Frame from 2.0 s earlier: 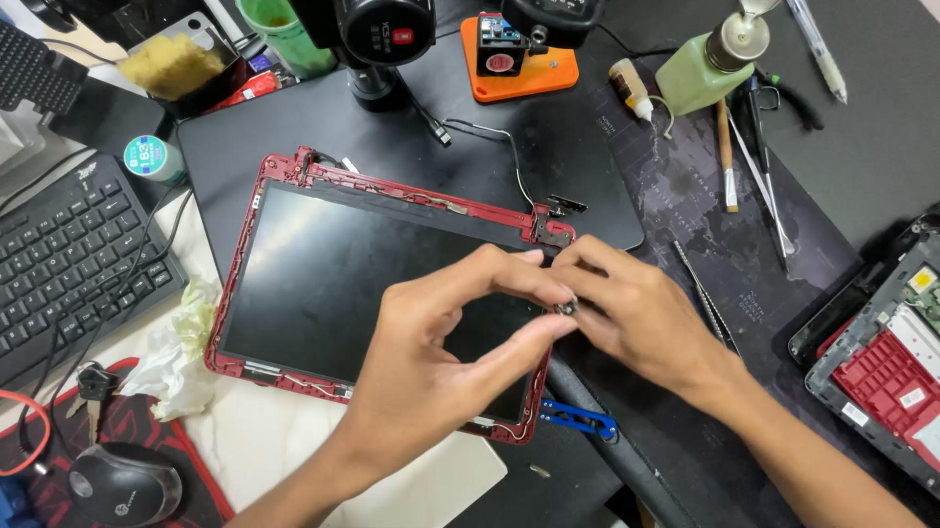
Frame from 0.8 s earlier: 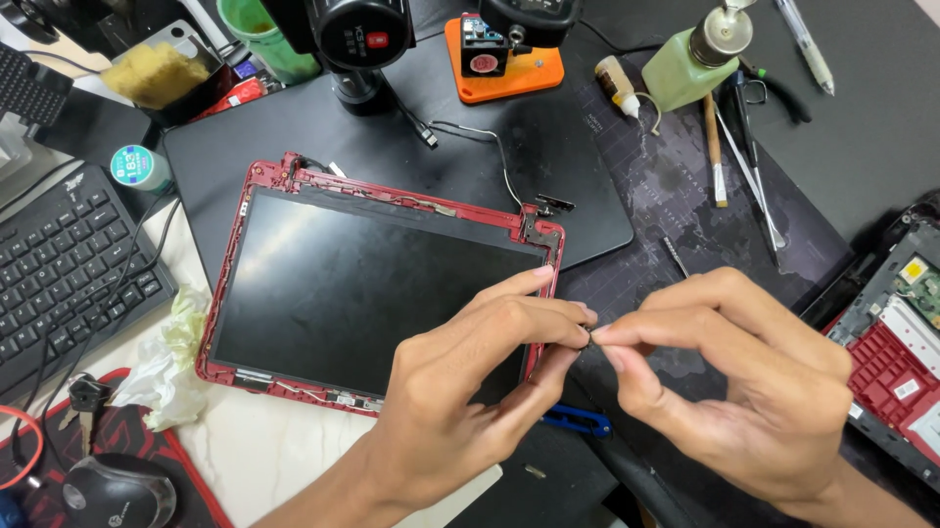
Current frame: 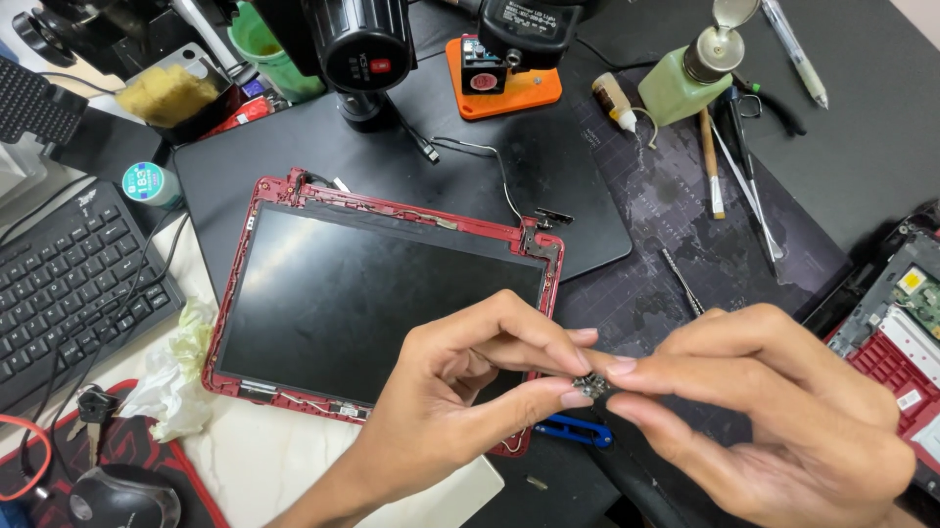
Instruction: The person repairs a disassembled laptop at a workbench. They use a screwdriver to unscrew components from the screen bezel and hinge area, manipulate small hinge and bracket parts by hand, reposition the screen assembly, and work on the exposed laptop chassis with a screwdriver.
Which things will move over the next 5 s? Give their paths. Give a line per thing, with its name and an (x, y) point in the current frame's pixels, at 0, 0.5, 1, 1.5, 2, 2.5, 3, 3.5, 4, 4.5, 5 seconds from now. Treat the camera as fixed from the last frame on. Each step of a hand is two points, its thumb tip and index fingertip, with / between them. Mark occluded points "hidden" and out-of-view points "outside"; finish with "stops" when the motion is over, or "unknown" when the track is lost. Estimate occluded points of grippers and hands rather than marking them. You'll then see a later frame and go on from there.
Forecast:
small dark metal hinge piece: (592, 386) (594, 393) (597, 406) (602, 404) (492, 268) stops
black screwdriver with blue cap: (743, 151) (743, 151) (743, 151) (743, 151) (743, 151) (743, 151) (767, 145) (711, 230) (660, 245) (690, 280) (711, 298)
silver metal pry tool: (745, 188) (745, 188) (745, 188) (745, 188) (745, 188) (745, 188) (745, 188) (705, 272) (658, 276) (710, 304) (763, 322)
left hand: (568, 388)/(572, 363) (572, 407)/(569, 381) (578, 413)/(564, 398) (592, 427)/(582, 389) (492, 281)/(477, 262) (487, 277)/(478, 245) (564, 330)/(563, 300) (668, 272)/(668, 243) (639, 252)/(629, 256) (670, 288)/(656, 278) (683, 322)/(664, 299)
right hand: (617, 399)/(643, 347) (627, 384)/(627, 345) (626, 392)/(621, 363) (630, 399)/(632, 377) (754, 188)/(744, 180) (804, 182)/(789, 167) (766, 195)/(781, 175) (747, 300)/(714, 275) (688, 324)/(653, 278) (716, 332)/(674, 305) (733, 401)/(690, 334)

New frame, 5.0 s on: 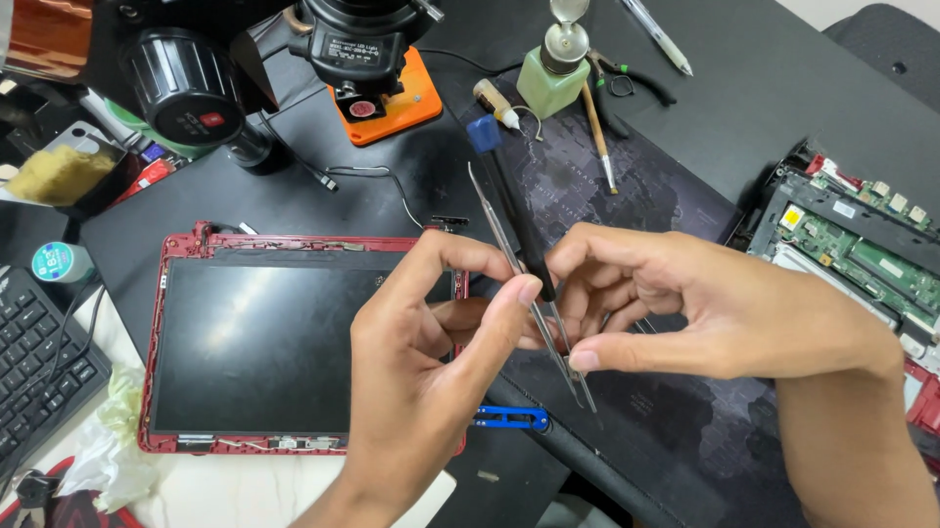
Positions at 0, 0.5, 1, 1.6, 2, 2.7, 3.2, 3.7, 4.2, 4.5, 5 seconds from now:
black screwdriver with blue cap: (539, 271) (562, 235) (756, 83) (776, 147) (740, 212) (708, 330) (742, 327) (797, 288) (740, 255) (707, 229) (549, 221)
silver metal pry tool: (526, 286) (519, 277) (626, 248) (588, 285) stops
left hand: (526, 298)/(510, 280) (506, 264)/(501, 256) (628, 227)/(618, 217) (584, 238)/(589, 232) (563, 383)/(558, 357) (523, 385)/(525, 355) (531, 390)/(523, 381) (521, 388)/(533, 373) (536, 359)/(542, 363) (543, 378)/(547, 345) (404, 311)/(402, 295)
right hand: (584, 362)/(546, 308) (584, 336)/(556, 292) (706, 187)/(692, 112) (713, 235)/(692, 174) (652, 319)/(669, 248) (617, 353)/(675, 303) (656, 344)/(724, 291) (741, 304)/(796, 229) (704, 316)/(724, 241) (664, 290)/(694, 220) (603, 195)/(609, 155)

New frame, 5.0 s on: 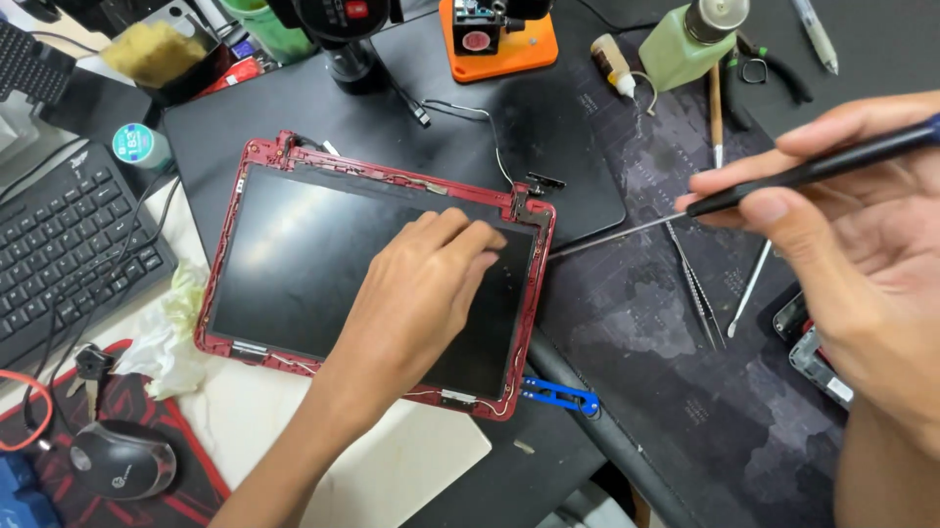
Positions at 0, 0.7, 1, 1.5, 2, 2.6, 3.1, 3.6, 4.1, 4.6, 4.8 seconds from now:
black screwdriver with blue cap: (742, 192) (703, 216) (745, 211) (726, 250) (722, 258) (725, 166) (668, 155) (627, 149) (619, 146) (626, 169) (616, 159)
left hand: (489, 265)/(490, 248) (482, 288)/(493, 271) (499, 241)/(498, 246) (501, 243)/(512, 253) (502, 240)/(513, 250) (533, 272)/(533, 216) (534, 277)/(531, 215) (536, 280)/(529, 216) (512, 288)/(529, 226) stops
right hand: (772, 176)/(794, 130) (735, 205)/(754, 155) (840, 193)/(800, 178) (836, 255)/(844, 215) (789, 264)/(806, 258) (748, 157)/(746, 139) (671, 159)/(677, 124) (629, 156)/(664, 103) (621, 166)/(719, 100) (652, 149)/(668, 129) (658, 155)/(691, 131)

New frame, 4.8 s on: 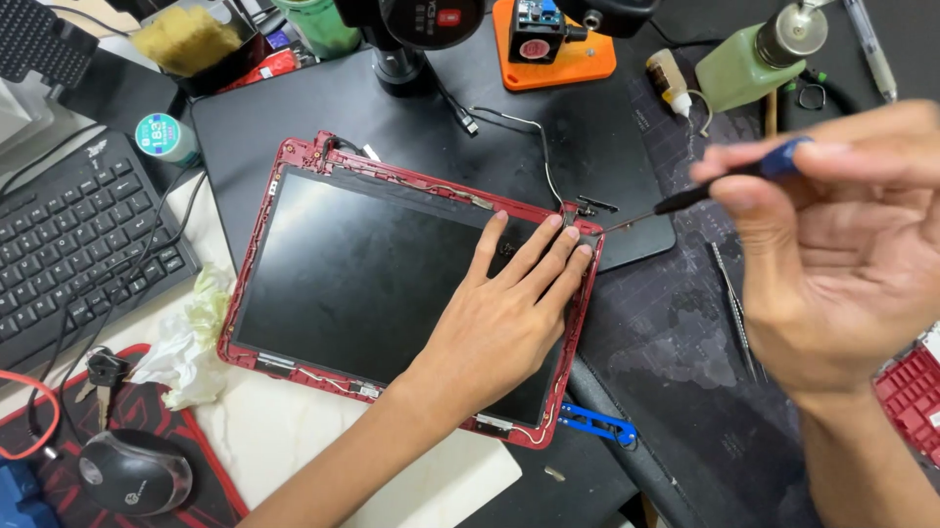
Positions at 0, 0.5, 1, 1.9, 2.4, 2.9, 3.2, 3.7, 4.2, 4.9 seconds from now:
black screwdriver with blue cap: (698, 194) (698, 177) (775, 217) (709, 257) (748, 279) (784, 276) (782, 235) (929, 210) outside outside
left hand: (558, 311)/(582, 248) (550, 308)/(579, 248) (454, 231)/(481, 173) (517, 325)/(517, 298) (542, 329)/(535, 313) (549, 302)/(550, 310) (567, 313)/(564, 246) (563, 298)/(565, 239) (767, 324)/(766, 282) outside
right hand: (746, 193)/(790, 173) (692, 192)/(812, 123) (812, 202)/(808, 171) (727, 256)/(740, 210) (820, 258)/(789, 240) (915, 275)/(865, 305) (897, 220)/(855, 228) outside outside outside

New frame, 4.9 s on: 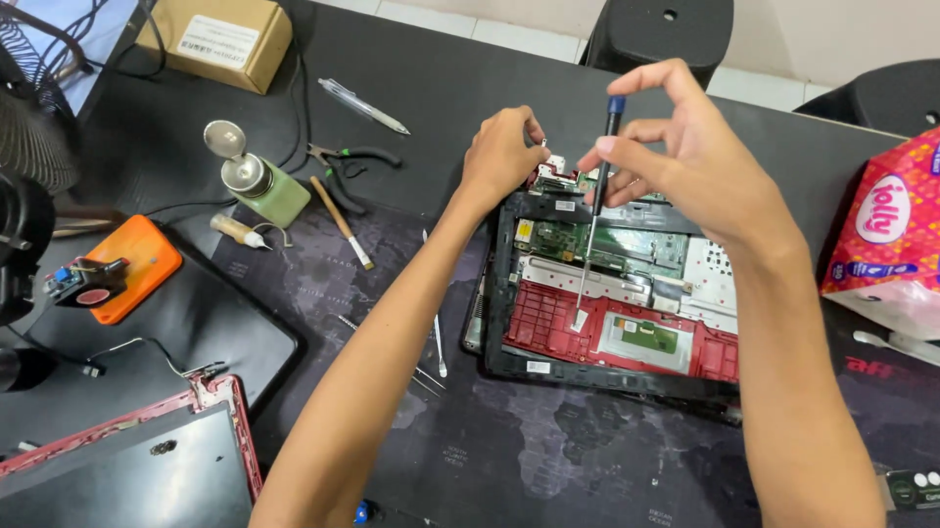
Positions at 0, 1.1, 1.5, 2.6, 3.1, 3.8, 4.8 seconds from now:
black screwdriver with blue cap: (599, 198) (354, 337) (355, 344) (356, 360) stops
dark metal hinge bracket: (545, 150) (107, 483) (34, 520) outside outside outside outside
left hand: (548, 152)/(535, 139) (78, 467)/(84, 460) outside outside outside outside outside
right hand: (606, 147)/(618, 93) (326, 312)/(323, 266) (138, 514)/(132, 486) outside outside outside outside

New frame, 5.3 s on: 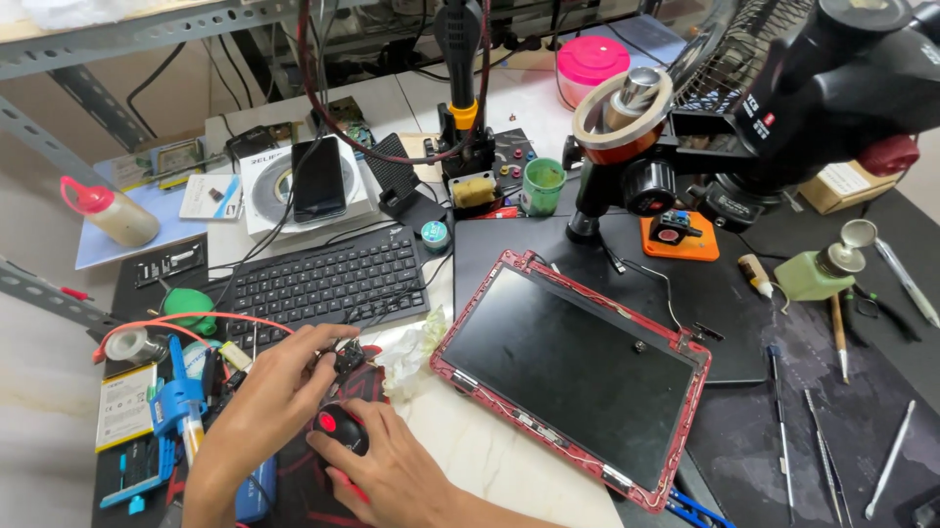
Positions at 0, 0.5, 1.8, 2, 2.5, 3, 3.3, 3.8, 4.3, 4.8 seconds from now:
dark metal hinge bracket: (350, 353) (354, 348) (700, 339) (696, 344) (699, 345) (700, 350) (701, 349) (710, 339) (695, 341) (692, 347)
left hand: (334, 359)/(349, 334) (348, 354)/(366, 310) (691, 346)/(707, 320) (691, 355)/(697, 326) (693, 360)/(693, 341) (694, 369)/(690, 345) (693, 365)/(685, 348) (699, 357)/(690, 340) (699, 353)/(691, 320) (679, 342)/(683, 333)
right hand: (334, 478)/(313, 438) (344, 476)/(321, 433) (711, 349)/(711, 325) (705, 354)/(703, 335) (703, 358)/(703, 343) (709, 360)/(706, 350) (709, 358)/(710, 351) (717, 363)/(724, 350) (717, 370)/(725, 358) (709, 368)/(718, 357)

